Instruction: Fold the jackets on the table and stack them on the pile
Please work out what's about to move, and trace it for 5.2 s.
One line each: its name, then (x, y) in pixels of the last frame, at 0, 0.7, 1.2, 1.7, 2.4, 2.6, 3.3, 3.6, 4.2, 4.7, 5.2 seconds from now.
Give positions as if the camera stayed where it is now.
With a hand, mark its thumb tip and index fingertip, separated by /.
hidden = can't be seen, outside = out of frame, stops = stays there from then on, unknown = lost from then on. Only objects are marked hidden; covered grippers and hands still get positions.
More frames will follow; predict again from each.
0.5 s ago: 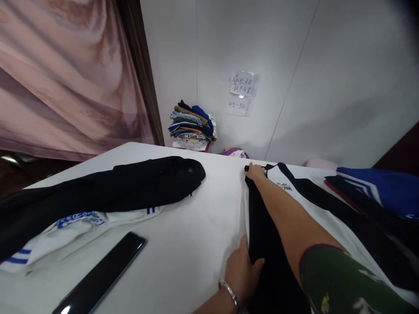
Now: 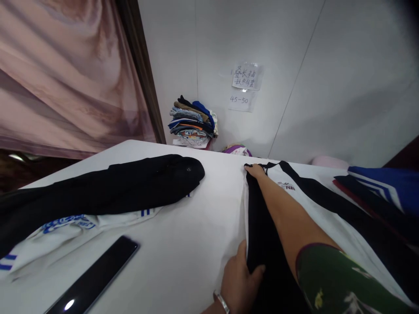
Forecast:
white hoodie with black sleeves and hood: (301, 242) (304, 252) (306, 261) (303, 258) (301, 259) (296, 253) (330, 283) (319, 283) (349, 299) (304, 269) (303, 265)

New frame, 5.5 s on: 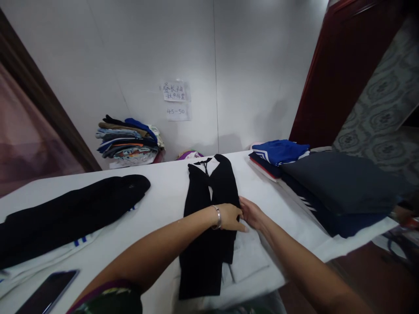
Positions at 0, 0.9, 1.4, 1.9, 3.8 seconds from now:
white hoodie with black sleeves and hood: (216, 209) (217, 211) (218, 209) (217, 213) (170, 228)
left hand: (247, 227)/(241, 218) (219, 217)/(211, 222) (225, 211)/(221, 218) (226, 223)/(223, 230) (128, 246)/(123, 236)
right hand: (238, 197)/(234, 195) (233, 191)/(239, 180) (235, 190)/(241, 182) (234, 194)/(239, 185) (159, 271)/(161, 262)

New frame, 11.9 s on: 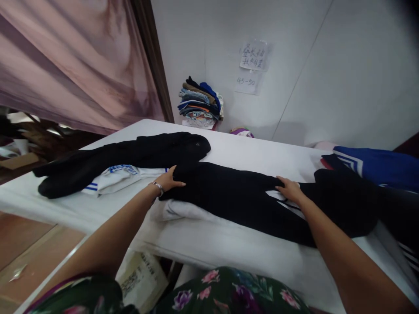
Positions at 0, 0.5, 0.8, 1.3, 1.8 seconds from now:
left hand: (183, 181)/(176, 163) (168, 210)/(156, 202) (166, 220)/(155, 201) (143, 222)/(152, 202) (169, 195)/(165, 191)
right hand: (278, 183)/(277, 176) (240, 233)/(232, 212) (253, 223)/(237, 211) (256, 235)/(239, 228) (245, 235)/(239, 223)

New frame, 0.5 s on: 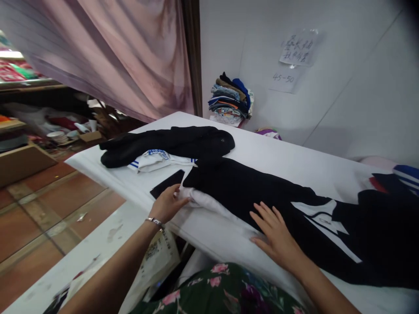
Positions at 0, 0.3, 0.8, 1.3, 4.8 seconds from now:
white hoodie with black sleeves and hood: (268, 202) (268, 202) (267, 203) (268, 204) (252, 195)
left hand: (190, 196)/(181, 186) (188, 204)/(180, 186) (168, 201)/(177, 186) (192, 183)/(189, 178) unknown
right hand: (256, 235)/(251, 213) (271, 229)/(255, 213) (272, 242)/(254, 230) (260, 239)/(255, 225) outside

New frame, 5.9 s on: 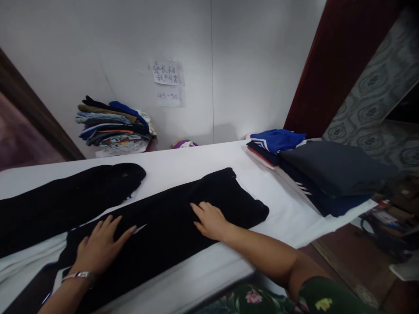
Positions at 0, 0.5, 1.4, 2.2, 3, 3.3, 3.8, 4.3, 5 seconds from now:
white hoodie with black sleeves and hood: (170, 227) (178, 226) (174, 223) (169, 226) (168, 231) (181, 228) (186, 226) (180, 227) (166, 232)
right hand: (196, 223)/(190, 204) (199, 227)/(195, 212) (230, 206)/(227, 190) (213, 184)/(216, 172) (202, 210)/(200, 196) (196, 208)/(195, 193) (194, 214)/(192, 198) (192, 215)/(191, 198) (230, 214)/(228, 201)

